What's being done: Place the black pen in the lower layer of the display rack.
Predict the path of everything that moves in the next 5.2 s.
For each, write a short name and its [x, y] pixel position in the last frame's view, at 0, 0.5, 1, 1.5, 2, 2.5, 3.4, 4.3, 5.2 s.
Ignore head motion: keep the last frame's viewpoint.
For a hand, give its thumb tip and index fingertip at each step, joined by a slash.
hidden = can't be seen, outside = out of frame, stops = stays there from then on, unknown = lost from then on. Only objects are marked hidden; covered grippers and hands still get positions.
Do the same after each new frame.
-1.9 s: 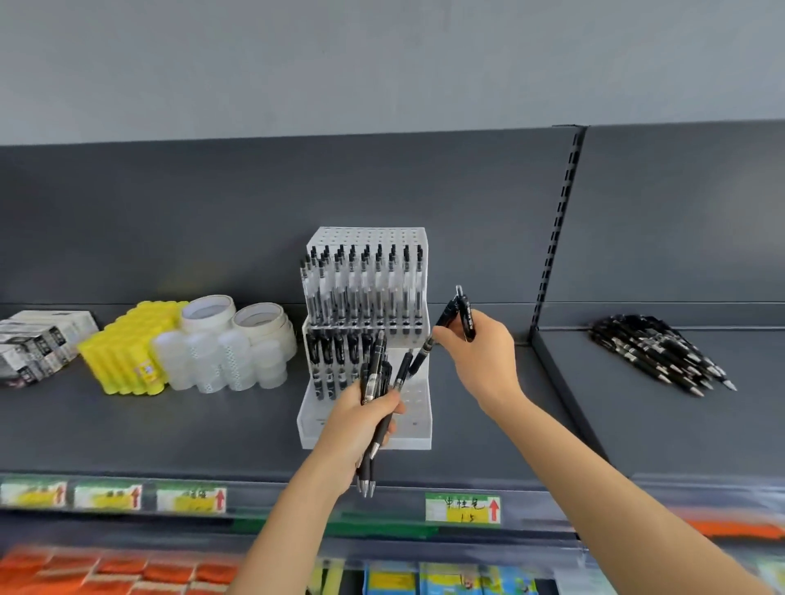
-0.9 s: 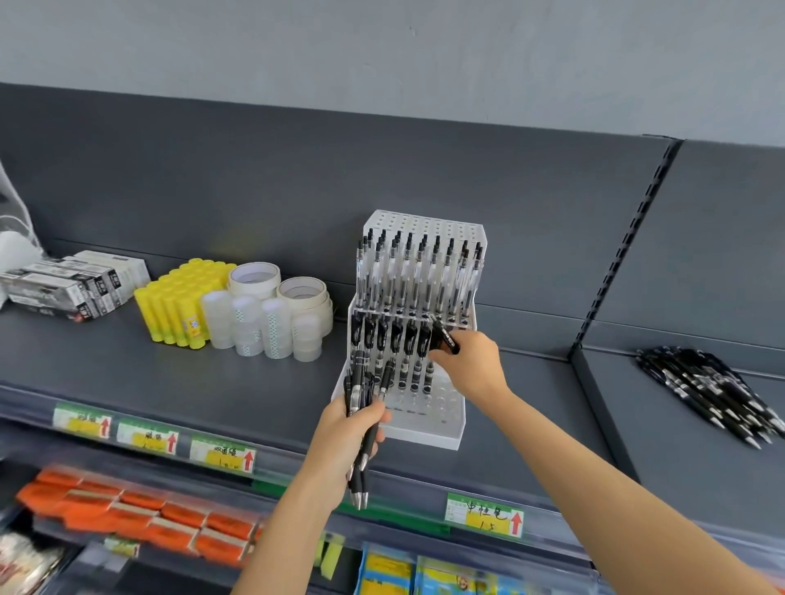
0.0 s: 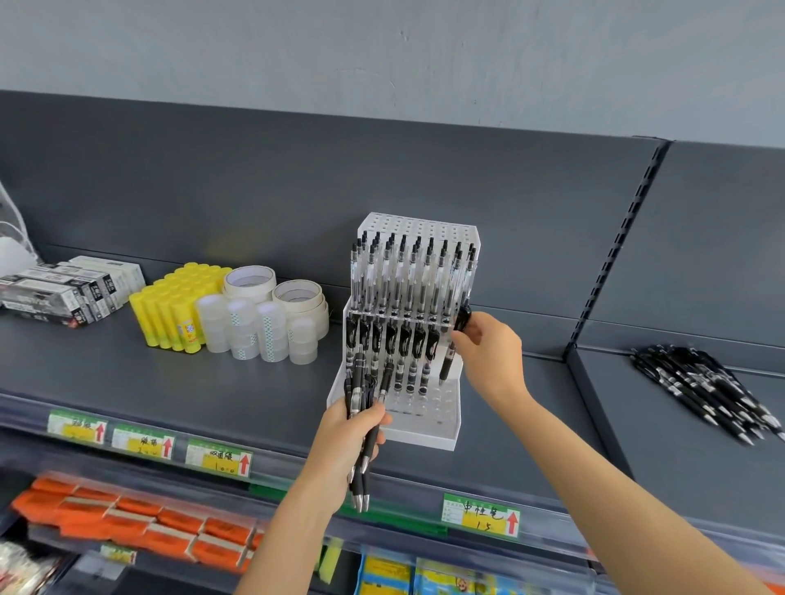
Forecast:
bunch of black pens: [363, 432] [365, 438] [401, 427] [390, 429] [374, 427] [365, 417] [290, 413] [306, 407] [292, 416]
black pen: [454, 343] [441, 363] [442, 362] [443, 362] [443, 362] hidden hidden hidden hidden
black pen: hidden hidden [425, 408] [471, 345] [456, 365] [457, 356] stops
black pen: hidden hidden hidden hidden hidden [383, 407] [349, 351] stops
black pen: hidden hidden hidden hidden hidden hidden hidden [350, 378] [357, 356]
left hand: [383, 404]/[385, 406] [385, 410]/[386, 412] [430, 402]/[430, 401] [406, 418]/[416, 404] [398, 405]/[393, 400] [393, 397]/[388, 391] [305, 401]/[304, 391] [331, 382]/[329, 373] [317, 393]/[317, 390]
right hand: [459, 330]/[459, 336] [448, 358]/[447, 354] [437, 369]/[434, 366] [478, 324]/[480, 319] [457, 347]/[461, 342] [388, 366]/[414, 382] [347, 327]/[353, 318] [367, 324]/[371, 335] [357, 330]/[365, 323]

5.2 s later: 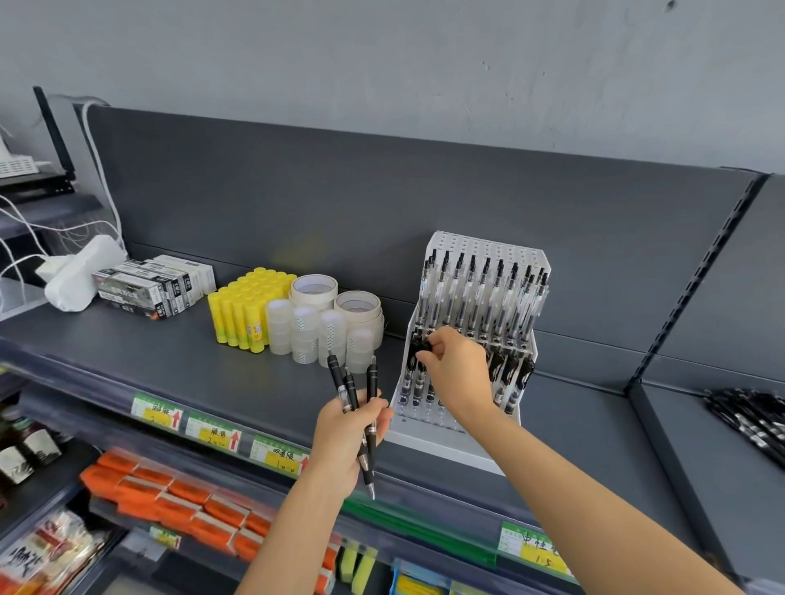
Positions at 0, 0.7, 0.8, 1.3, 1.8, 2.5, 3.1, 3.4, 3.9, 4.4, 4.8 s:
bunch of black pens: [357, 423] [391, 418] [387, 416] [374, 420] [376, 421] [393, 379] [408, 397] [429, 376] [468, 363] [462, 380] hidden
black pen: hidden [419, 414] [428, 401] [445, 362] [439, 376] [439, 376] [439, 376] hidden hidden hidden hidden
black pen: hidden hidden hidden hidden [391, 428] [470, 362] [453, 377] [456, 376] hidden hidden hidden
left hand: [382, 403]/[382, 400] [419, 393]/[425, 397] [413, 390]/[420, 393] [384, 411]/[395, 399] [393, 408]/[403, 413] [408, 375]/[406, 402] [411, 384]/[417, 395] [430, 374]/[431, 377] [471, 363]/[465, 359] [461, 381]/[453, 400] [460, 365]/[465, 346]
right hand: [424, 345]/[430, 339] [426, 378]/[427, 371] [439, 362]/[442, 353] [457, 336]/[453, 333] [449, 361]/[448, 364] [478, 333]/[486, 331] [456, 355]/[462, 356] [466, 356]/[470, 356] [550, 344]/[543, 338] [565, 395]/[573, 356] [557, 407]/[560, 385]

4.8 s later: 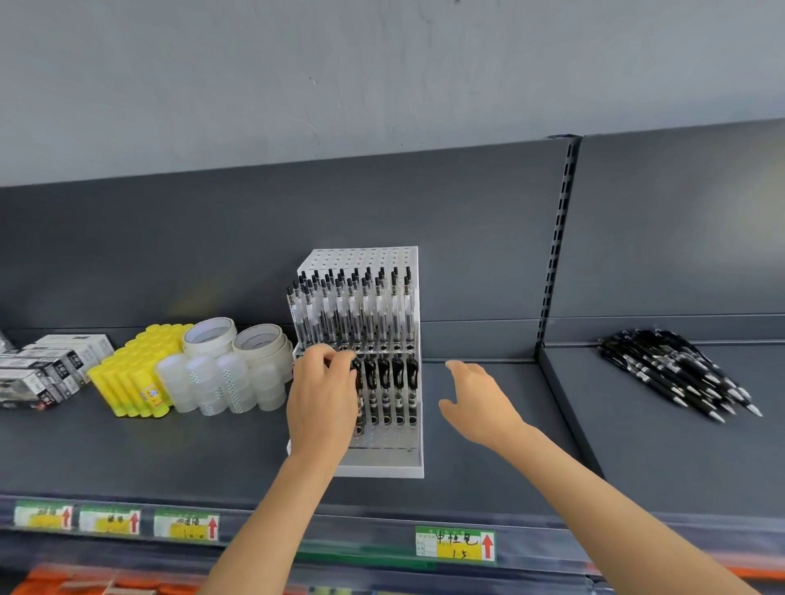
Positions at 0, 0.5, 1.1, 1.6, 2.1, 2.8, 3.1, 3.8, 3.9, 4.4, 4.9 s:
bunch of black pens: hidden hidden hidden hidden [645, 366] [611, 361] [615, 367] [610, 381] [585, 386] [452, 419] [401, 413]
bunch of black pens: hidden hidden hidden hidden [731, 366] [764, 355] [763, 338] [672, 343] [651, 348] [550, 365] [482, 336]
black pen: hidden hidden hidden hidden hidden hidden hidden [650, 352] [625, 357] [503, 394] [444, 381]
left hand: [346, 382]/[347, 362] [417, 436]/[416, 390] [624, 399]/[594, 355] [655, 356]/[641, 359] [666, 366]/[633, 356] [614, 364]/[612, 362] [629, 354]/[623, 356] [645, 370]/[629, 375] [621, 384]/[601, 380] [488, 424]/[473, 415] [434, 416]/[396, 376]
right hand: [449, 398]/[452, 374] [483, 422]/[486, 385] [670, 401]/[683, 377] [737, 359]/[744, 367] [718, 371]/[742, 355] [748, 365]/[773, 359] [741, 335]/[742, 341] [642, 345]/[634, 345] [615, 349]/[615, 348] [517, 370]/[542, 376] [451, 361]/[471, 359]

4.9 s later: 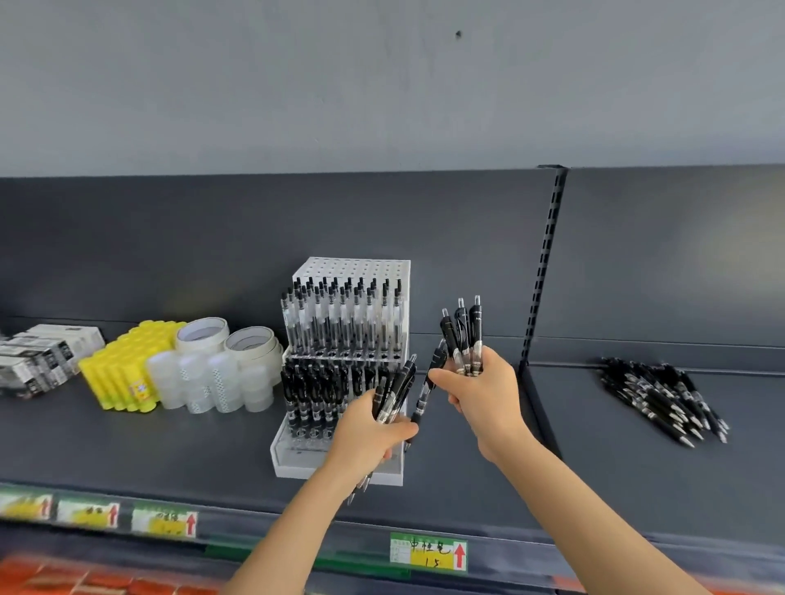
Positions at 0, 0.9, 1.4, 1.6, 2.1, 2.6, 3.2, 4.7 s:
bunch of black pens: [383, 420] [268, 429] [257, 440] [273, 445] [331, 446] [313, 450] [294, 469] [305, 458]
bunch of black pens: [464, 350] [378, 362] [375, 372] [393, 390] [393, 405] [402, 351] [371, 371] [390, 370]
black pen: [426, 390] [345, 400] [344, 404] [345, 405] hidden hidden hidden hidden
black pen: hidden hidden hidden hidden [371, 410] [369, 394] [357, 408] [373, 405]
left hand: [414, 424]/[381, 384] [284, 402]/[283, 424] [271, 411]/[272, 434] [298, 421]/[293, 435] [361, 441]/[348, 429] [342, 437]/[314, 418] [316, 444]/[311, 457] [332, 432]/[323, 447]
right hand: [433, 372]/[452, 371] [355, 381]/[372, 382] [352, 389]/[374, 394] [377, 383]/[380, 401] [371, 392]/[364, 400] [376, 364]/[396, 384] [363, 388]/[383, 397] [377, 389]/[399, 399]

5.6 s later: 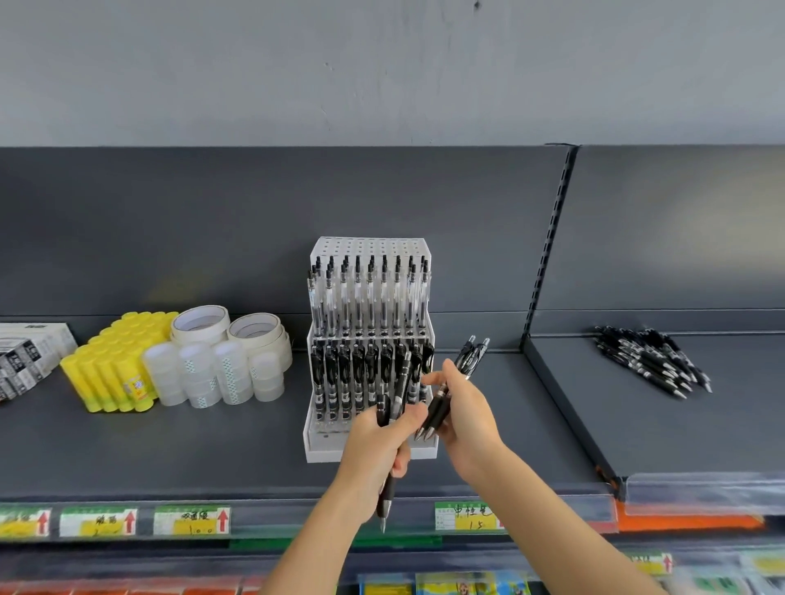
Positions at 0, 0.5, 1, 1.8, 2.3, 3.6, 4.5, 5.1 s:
bunch of black pens: [391, 436] [381, 440] [353, 425] [329, 430] [289, 441] [249, 480] [267, 463] hidden
bunch of black pens: [453, 386] [433, 385] hidden hidden hidden hidden hidden hidden
black pen: hidden hidden [439, 358] [418, 386] hidden hidden hidden hidden
black pen: hidden hidden hidden [357, 388] [300, 401] [263, 391] [263, 391] hidden
black pen: hidden hidden hidden hidden hidden [272, 438] [323, 394] hidden
black pen: hidden hidden hidden hidden hidden hidden [275, 448] [304, 444]
left hand: [424, 406]/[412, 421] [413, 426]/[408, 427] [376, 422]/[368, 431] [356, 426]/[347, 435] [320, 431]/[309, 441] [296, 439]/[283, 450] [279, 430]/[285, 428] [309, 438]/[316, 429]
right hand: [443, 362]/[423, 385] [435, 361]/[450, 384] [440, 346]/[442, 345] [401, 378]/[406, 380] [333, 365]/[340, 353] [279, 397]/[314, 421] [321, 369]/[343, 372] [318, 404]/[314, 397]

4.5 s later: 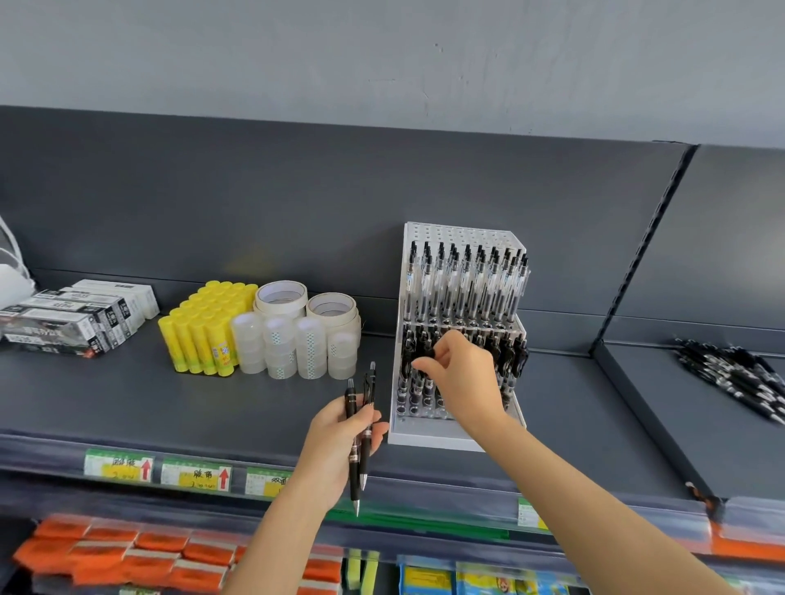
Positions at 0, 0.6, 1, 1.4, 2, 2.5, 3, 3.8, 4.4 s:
black pen: [367, 426] [401, 426] [425, 412] [443, 365] [433, 381] hidden hidden hidden hidden
black pen: hidden [379, 448] [397, 442] [363, 425] [386, 423] [430, 412] [458, 368] [453, 380] hidden
left hand: [372, 409]/[376, 407] [404, 419]/[410, 412] [415, 407]/[425, 399] [374, 403]/[385, 388] [399, 409]/[398, 395] [438, 405]/[440, 392] [423, 406]/[421, 374] [450, 443]/[446, 399] [621, 428]/[617, 386]
right hand: [417, 354]/[439, 358] [416, 388]/[415, 381] [437, 380]/[431, 366] [449, 334]/[457, 320] [431, 358]/[443, 350] [440, 383]/[424, 364] [462, 337]/[471, 334] [450, 364]/[464, 361] [655, 401]/[658, 393]

